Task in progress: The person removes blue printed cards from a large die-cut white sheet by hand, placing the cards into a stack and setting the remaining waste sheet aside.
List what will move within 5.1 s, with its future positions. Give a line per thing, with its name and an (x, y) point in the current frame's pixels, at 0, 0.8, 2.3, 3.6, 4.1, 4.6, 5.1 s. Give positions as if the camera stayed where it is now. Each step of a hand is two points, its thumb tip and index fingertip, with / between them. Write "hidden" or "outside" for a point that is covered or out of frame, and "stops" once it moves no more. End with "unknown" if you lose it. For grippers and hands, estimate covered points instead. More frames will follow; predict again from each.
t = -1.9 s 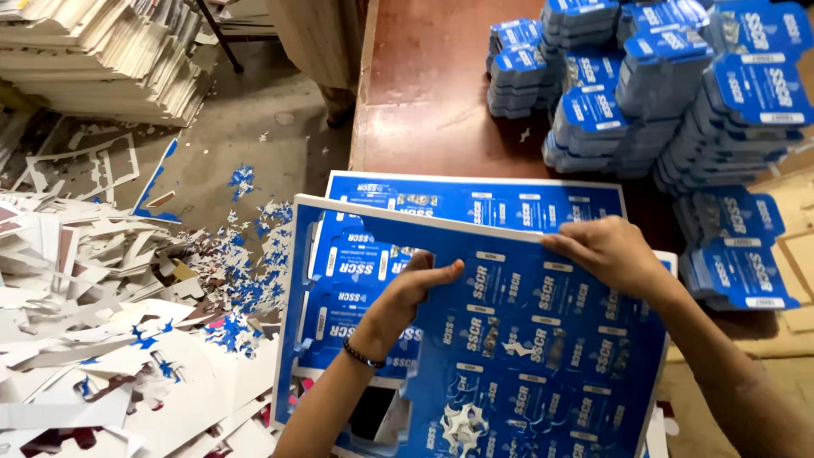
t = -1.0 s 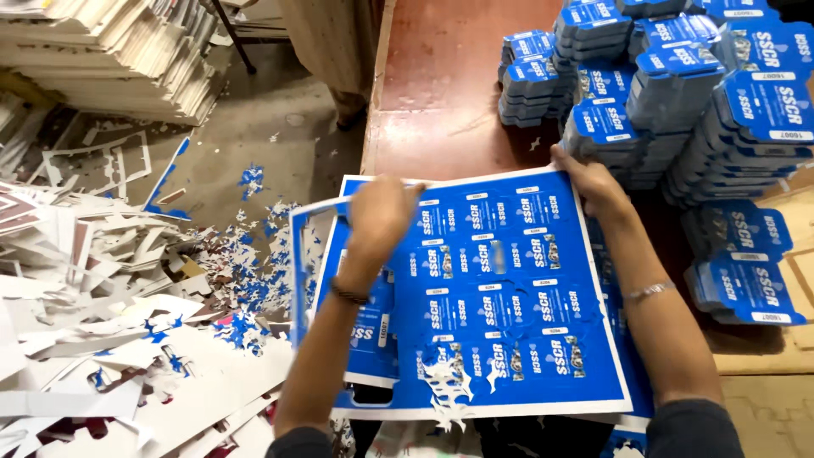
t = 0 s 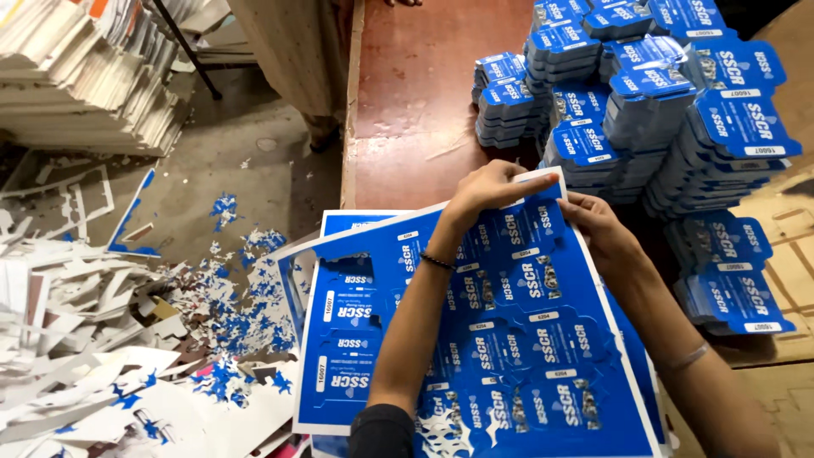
large blue die-cut sheet stack: (481, 324) (453, 324) (457, 332) (455, 327) (440, 342) (442, 332) (432, 341)
bundle of blue printed cards: hidden hidden hidden hidden (504, 266) (497, 256) (483, 263)
left hand: (549, 181)/(525, 196) (525, 171)/(500, 196) (523, 174)/(505, 187) (498, 206)/(501, 222) (483, 189)/(457, 216) (448, 195)/(446, 210) (459, 208)/(447, 221)
right hand: (563, 201)/(544, 204) (524, 186)/(517, 201) (495, 203)/(540, 200) (466, 251)/(515, 220) (476, 226)/(496, 222) (457, 215)/(478, 227) (443, 238)/(461, 231)

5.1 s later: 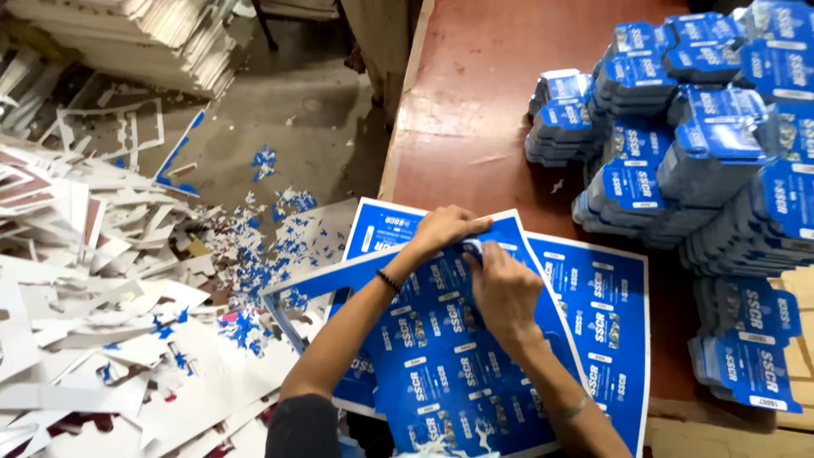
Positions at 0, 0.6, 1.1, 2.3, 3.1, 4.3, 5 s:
bundle of blue printed cards: (502, 286) (461, 282) (529, 260) (483, 321) (594, 260) (659, 161) (620, 166)
left hand: (490, 222)/(475, 229) (468, 218)/(471, 237) (475, 228)/(463, 205) (449, 301)/(447, 279) (558, 269)/(553, 253) (617, 149)/(597, 141) (440, 228)/(418, 240)
right hand: (469, 253)/(488, 250) (429, 294)/(421, 263) (579, 253)/(570, 239) (527, 311)/(518, 282) (597, 282)/(585, 272) (597, 287)/(591, 277) (459, 260)/(463, 256)

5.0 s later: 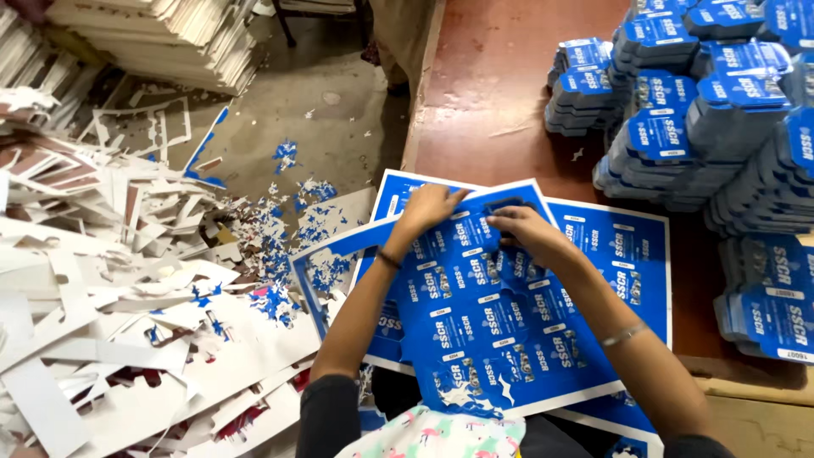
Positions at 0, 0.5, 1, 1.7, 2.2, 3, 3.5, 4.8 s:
large blue die-cut sheet stack: (464, 305) (476, 310) (471, 309) (453, 314) (456, 288) (464, 306) stops
bundle of blue printed cards: hidden (507, 249) (507, 249) (446, 272) (513, 242) (576, 212) (528, 289) (518, 298)
left hand: (467, 192)/(445, 206) (546, 209)/(503, 207) (506, 184)/(488, 191) (454, 178)/(444, 205) (472, 176)/(448, 181) (477, 284)/(455, 242) (503, 310)/(497, 281) (500, 318)/(488, 296)
right hand: (487, 218)/(490, 218) (480, 229)/(489, 220) (498, 225)/(502, 213) (420, 251)/(443, 261) (568, 200)/(550, 229) (600, 220)/(593, 218) (560, 305)/(571, 281) (533, 262)/(530, 262)

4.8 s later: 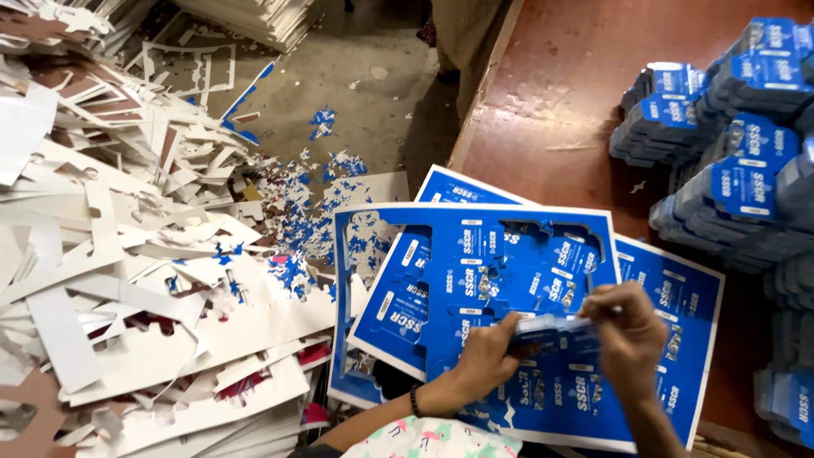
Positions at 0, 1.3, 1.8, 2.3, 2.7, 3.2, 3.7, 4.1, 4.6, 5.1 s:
bundle of blue printed cards: (556, 331) (556, 292) (593, 269) (575, 306) (568, 356) (553, 344) (600, 419) (592, 419) (582, 402) (524, 339)
left hand: (530, 345)/(521, 319) (527, 304)/(522, 282) (573, 301)/(559, 269) (589, 321)/(580, 295) (599, 386)/(607, 343) (580, 369)/(589, 339) (596, 423)/(630, 412) (589, 422)/(619, 419) (588, 445)/(598, 445) (518, 337)/(523, 306)
right hand: (583, 298)/(580, 298) (615, 297)/(606, 275) (607, 292)/(594, 291) (622, 316)/(608, 303) (617, 341)/(594, 334) (609, 336)/(575, 336) (608, 358)/(598, 343) (612, 343)/(590, 366) (612, 361)/(602, 384) (622, 314)/(589, 326)

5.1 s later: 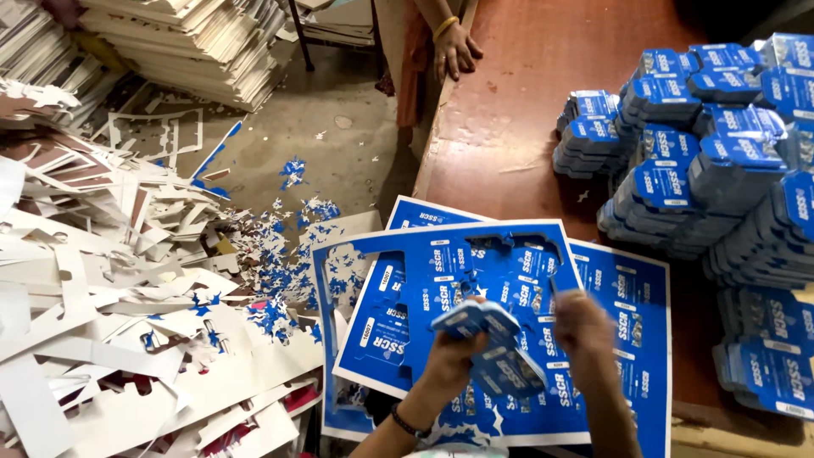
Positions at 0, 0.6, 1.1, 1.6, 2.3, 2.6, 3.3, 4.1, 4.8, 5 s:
large blue die-cut sheet stack: (458, 333) (458, 333) (458, 333) (458, 333) (458, 333) (458, 333) (458, 333) (458, 333) (475, 336) (464, 339)
bundle of blue printed cards: (492, 346) (507, 357) (486, 350) (479, 332) (563, 284) (573, 317) (625, 181) (661, 161) stops
left hand: (486, 345)/(488, 315) (500, 341)/(497, 320) (470, 332)/(474, 318) (470, 310)/(466, 299) (561, 314)/(550, 296) (559, 307)/(532, 255) (610, 188)/(602, 183) (651, 162)/(636, 150) (432, 217)/(427, 220) (435, 230)/(420, 231)
right hand: (576, 312)/(551, 328) (538, 336)/(517, 359) (681, 323)/(646, 345) (503, 337)/(518, 291) (592, 333)/(578, 319) (613, 335)/(607, 313) (590, 292)/(592, 277) (590, 291)/(590, 279) (582, 275)/(572, 266) (505, 269)/(488, 267)

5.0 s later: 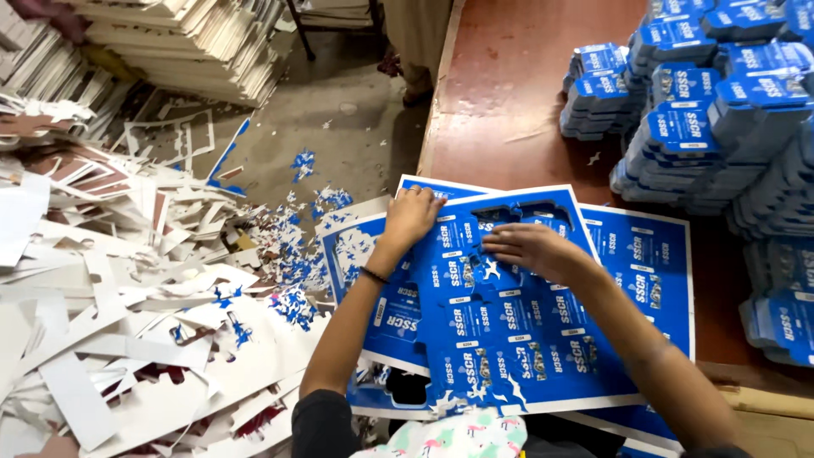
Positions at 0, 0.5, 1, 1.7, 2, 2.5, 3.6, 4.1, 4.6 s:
large blue die-cut sheet stack: (477, 303) (483, 308) (483, 314) (469, 299) (490, 298) (483, 302) (480, 308) (485, 299) (501, 304)
bundle of blue printed cards: hidden hidden (471, 258) (456, 245) (456, 240) (451, 279) (458, 308) (474, 306) (527, 244)
left hand: (443, 197)/(428, 200) (532, 211)/(492, 203) (529, 231)/(508, 223) (452, 183)/(440, 211) (441, 177)/(430, 203) (449, 182)/(440, 198) (448, 305)/(401, 269) (471, 312)/(426, 255) (494, 289)/(451, 234)
right hand: (515, 231)/(498, 230) (474, 229)/(473, 222) (468, 234)/(480, 235) (431, 204)/(458, 215) (429, 210)/(451, 223) (438, 284)/(459, 280) (444, 287)/(443, 271) (465, 320)/(464, 308) (561, 222)/(551, 232)

